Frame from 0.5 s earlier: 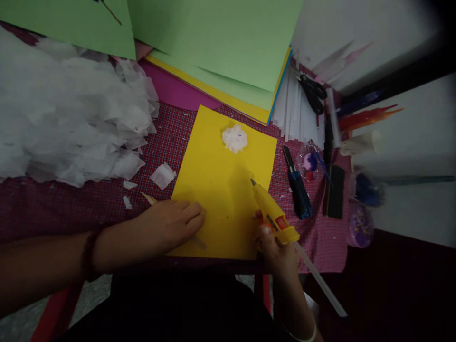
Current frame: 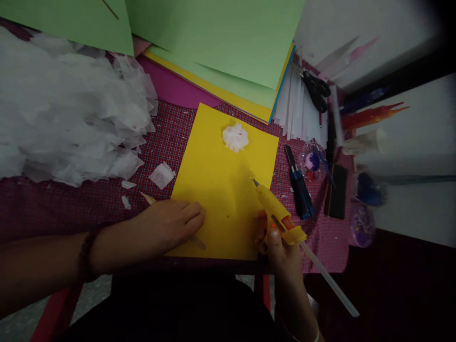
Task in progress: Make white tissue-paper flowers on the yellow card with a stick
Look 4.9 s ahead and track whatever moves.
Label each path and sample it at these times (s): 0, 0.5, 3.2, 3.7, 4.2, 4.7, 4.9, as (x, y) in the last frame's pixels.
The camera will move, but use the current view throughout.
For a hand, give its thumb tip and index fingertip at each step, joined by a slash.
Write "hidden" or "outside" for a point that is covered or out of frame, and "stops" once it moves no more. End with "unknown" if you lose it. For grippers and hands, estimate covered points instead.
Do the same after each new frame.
yellow hot glue gun: (276, 215) (278, 216) outside stops
pointed wooden stick: (173, 220) (173, 220) hidden (293, 239) (272, 229) (319, 219) (291, 208)
left hand: (185, 223)/(195, 226) (185, 223)/(196, 228) outside (249, 260)/(237, 241) (81, 237)/(64, 247) (158, 168)/(166, 170) (157, 175)/(156, 181)

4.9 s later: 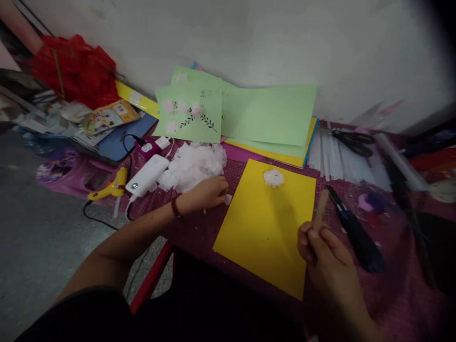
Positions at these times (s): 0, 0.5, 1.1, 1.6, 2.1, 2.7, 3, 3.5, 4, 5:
pointed wooden stick: (317, 223) (275, 221) (282, 228) (365, 210) (345, 197) (337, 201) (331, 200) (330, 195) (333, 198) (340, 200)
white tissue square: (227, 199) (254, 227) (260, 239) (307, 172) (294, 196) (297, 200) (295, 201) (294, 200) (293, 200) (296, 211)
left hand: (224, 195)/(223, 198) (255, 237)/(247, 224) (259, 243)/(255, 236) (294, 177)/(290, 182) (287, 197)/(286, 203) (292, 202)/(286, 208) (288, 200)/(284, 208) (289, 198)/(287, 204) (288, 197)/(286, 202) (232, 220)/(233, 218)
right hand: (304, 230)/(300, 231) (255, 231)/(260, 235) (265, 238)/(269, 241) (359, 214)/(341, 216) (325, 196)/(318, 195) (318, 199)/(309, 201) (312, 199)/(304, 203) (316, 193)/(310, 198) (316, 196)/(308, 200) (325, 198)/(320, 199)

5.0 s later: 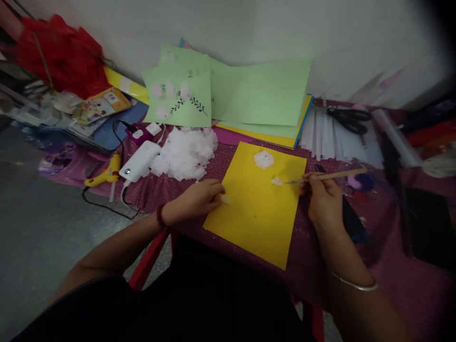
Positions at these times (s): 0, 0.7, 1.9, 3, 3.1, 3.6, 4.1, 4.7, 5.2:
pointed wooden stick: (324, 177) (323, 176) (319, 196) (313, 197) (316, 196) (316, 196) (320, 195) (321, 179) (316, 180)
white tissue square: hidden hidden (284, 185) (282, 185) (286, 184) (290, 184) (292, 181) (272, 160) (272, 160)
white tissue square: hidden hidden (282, 185) (274, 189) (265, 186) hidden hidden (235, 184) (235, 184)
left hand: (220, 200)/(222, 199) (201, 163)/(200, 161) (285, 187)/(280, 183) (268, 194)/(268, 192) (257, 189)/(257, 188) (286, 182)/(285, 180) (289, 176)/(286, 179) (267, 158)/(267, 160) (265, 156)/(266, 161)
right hand: (310, 175)/(307, 177) (307, 176)/(304, 177) (284, 187)/(290, 185) (288, 186)/(295, 183) (293, 185)/(299, 182) (296, 184)/(300, 183) (297, 182)/(299, 180) (307, 174)/(295, 183) (298, 175)/(288, 189)

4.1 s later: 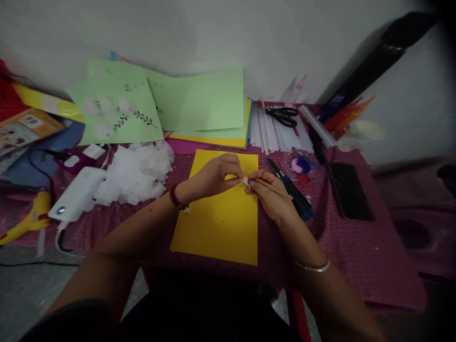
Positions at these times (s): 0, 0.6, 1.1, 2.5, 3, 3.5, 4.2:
pointed wooden stick: (270, 187) (268, 173) (265, 175) (264, 174) (271, 172) (265, 175) (267, 174)
white tissue square: (245, 181) (226, 163) (227, 163) (239, 182) stops
left hand: (241, 176)/(240, 179) (222, 162)/(222, 164) (221, 161)/(222, 165) (238, 181)/(235, 185) (230, 184)/(242, 181) (234, 179)/(234, 182) (216, 171)/(221, 171)
right hand: (250, 180)/(252, 177) (256, 171)/(250, 181) (249, 173)/(247, 188) (250, 173)/(248, 187) (261, 169)/(254, 178) (251, 173)/(249, 186) (252, 173)/(247, 181)

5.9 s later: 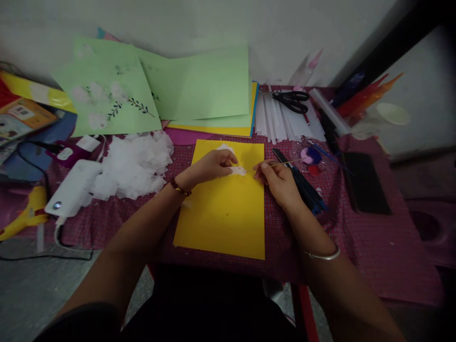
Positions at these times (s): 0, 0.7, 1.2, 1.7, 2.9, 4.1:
pointed wooden stick: (273, 166) (283, 184) (277, 182) (292, 173) (278, 171) (282, 172)
white tissue square: (237, 171) (249, 171) (248, 173) (244, 178) (246, 174) (245, 174)
left hand: (231, 172)/(235, 167) (251, 177)/(252, 169) (244, 170)/(242, 167) (241, 173)/(242, 174) (244, 176)/(239, 179) (242, 168)/(240, 174)
right hand: (259, 162)/(254, 173) (255, 174)/(264, 173) (252, 176)/(259, 174) (274, 161)/(266, 176) (256, 164)/(256, 179) (262, 162)/(257, 177)

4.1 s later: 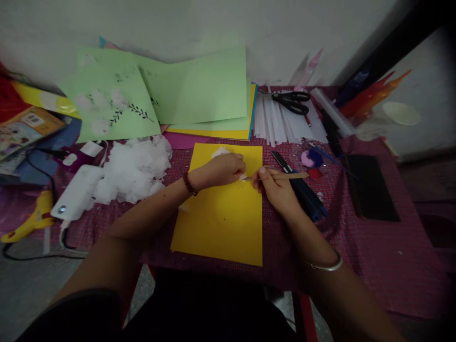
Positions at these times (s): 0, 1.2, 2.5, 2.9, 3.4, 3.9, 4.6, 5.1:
pointed wooden stick: (279, 177) (280, 173) (269, 176) (269, 174) (269, 173) (265, 169) (249, 169) (259, 172)
left hand: (238, 172)/(237, 177) (159, 144)/(163, 144) (231, 177)/(232, 180) (232, 175)/(236, 178) (234, 177)/(237, 182) (231, 177)/(233, 179) (237, 175)/(235, 179) (237, 175)/(239, 179)
right hand: (257, 167)/(253, 181) (262, 173)/(263, 171) (251, 173)/(250, 180) (251, 171)/(251, 181) (253, 170)/(252, 179) (248, 167)/(248, 180) (244, 168)/(245, 176) (254, 167)/(253, 180)

